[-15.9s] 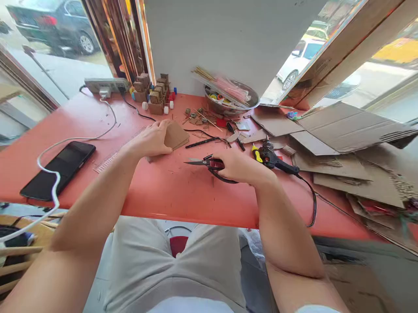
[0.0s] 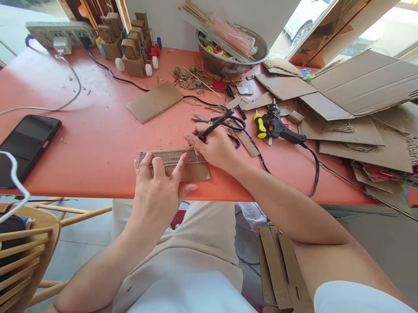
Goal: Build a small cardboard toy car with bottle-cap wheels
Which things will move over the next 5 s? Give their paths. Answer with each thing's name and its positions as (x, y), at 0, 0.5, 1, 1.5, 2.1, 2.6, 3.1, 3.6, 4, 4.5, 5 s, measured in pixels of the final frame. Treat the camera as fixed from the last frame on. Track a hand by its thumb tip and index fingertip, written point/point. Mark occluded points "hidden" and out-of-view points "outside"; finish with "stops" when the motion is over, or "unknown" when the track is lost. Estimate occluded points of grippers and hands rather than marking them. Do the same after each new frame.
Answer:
creased rectangular cardboard piece: (175, 168) (174, 167) (173, 171) (167, 173) (162, 170) (161, 180) (160, 180) (157, 184) (157, 184) (157, 188) (157, 189)
clear plastic ruler: (182, 157) (181, 158) (178, 147) (185, 106) (180, 111) (173, 116) (175, 137) (177, 157) (179, 153) (197, 149) (195, 153)
black marker pen: (213, 127) (212, 160) (210, 162) (226, 136) (221, 140) (215, 145) (216, 148) (205, 163) (203, 160) (216, 153) (217, 157)
left hand: (184, 181)/(182, 154) (180, 178)/(180, 155) (217, 184)/(213, 171) (212, 180)/(208, 157) (191, 179)/(181, 157) (163, 189)/(185, 177) (138, 181)/(177, 190) (154, 221)/(167, 194) (145, 172)/(143, 156) (154, 182)/(158, 155) (153, 180)/(163, 154)
right hand: (170, 132)/(189, 144) (195, 164)/(197, 152) (200, 149)/(195, 149) (202, 119)/(220, 119) (194, 123)/(210, 126) (197, 129)/(207, 130) (199, 140)/(205, 136) (190, 163)/(195, 157) (188, 160)/(193, 154) (211, 153)/(210, 146) (212, 156)/(210, 154)

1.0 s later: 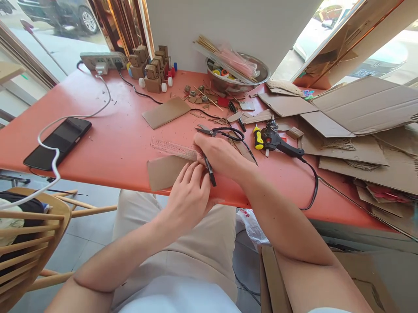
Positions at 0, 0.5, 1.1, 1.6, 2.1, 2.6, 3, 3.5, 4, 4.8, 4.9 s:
creased rectangular cardboard piece: (175, 172) (170, 173) (166, 170) (164, 178) (163, 178) (160, 181) (160, 182) (159, 185) stops
clear plastic ruler: (182, 150) (191, 116) (186, 120) (180, 124) (180, 141) (180, 159) (182, 156) (198, 154) (196, 157) stops
black marker pen: (208, 166) (224, 143) (219, 147) (213, 151) (214, 153) (203, 165) (202, 163) (214, 158) (215, 162) (214, 165) (214, 165)
left hand: (215, 188)/(212, 175) (211, 185)/(209, 163) (191, 181)/(184, 161) (165, 186)/(185, 178) (144, 177)/(177, 189) (153, 213)/(168, 191) (151, 170)/(151, 156) (157, 179)/(164, 156) (157, 177)/(168, 156) (155, 177)/(167, 163) (155, 178)/(168, 165)
right hand: (202, 154)/(197, 153) (204, 128)/(219, 129) (197, 131)/(211, 134) (199, 136)/(207, 137) (200, 146)/(205, 142) (191, 166)/(195, 160) (190, 163)/(194, 158) (211, 159)/(210, 151) (212, 162)/(210, 159) (210, 162)/(208, 164) (210, 162)/(208, 163)

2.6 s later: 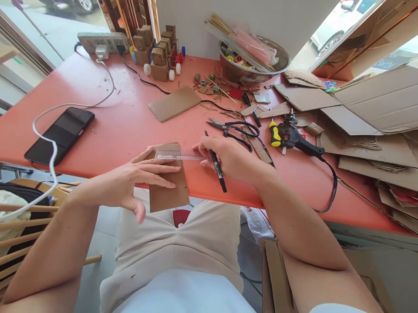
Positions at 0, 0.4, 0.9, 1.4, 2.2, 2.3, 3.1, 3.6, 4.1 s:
clear plastic ruler: (190, 156) (192, 152) (209, 151) (207, 154) stops
black marker pen: (216, 163) (215, 161) (229, 156) (230, 161) (229, 164) stops
left hand: (162, 212)/(177, 189) (159, 167)/(159, 152) (166, 177)/(172, 152) (165, 175)/(177, 152) (163, 174)/(176, 159) (163, 175)/(176, 162) (166, 175)/(179, 158) stops
right hand: (202, 163)/(207, 158) (200, 159)/(205, 155) (222, 156)/(223, 148) (223, 159)/(222, 156) (221, 159)/(220, 162) (221, 159)/(220, 161) (222, 159)/(223, 161) stops

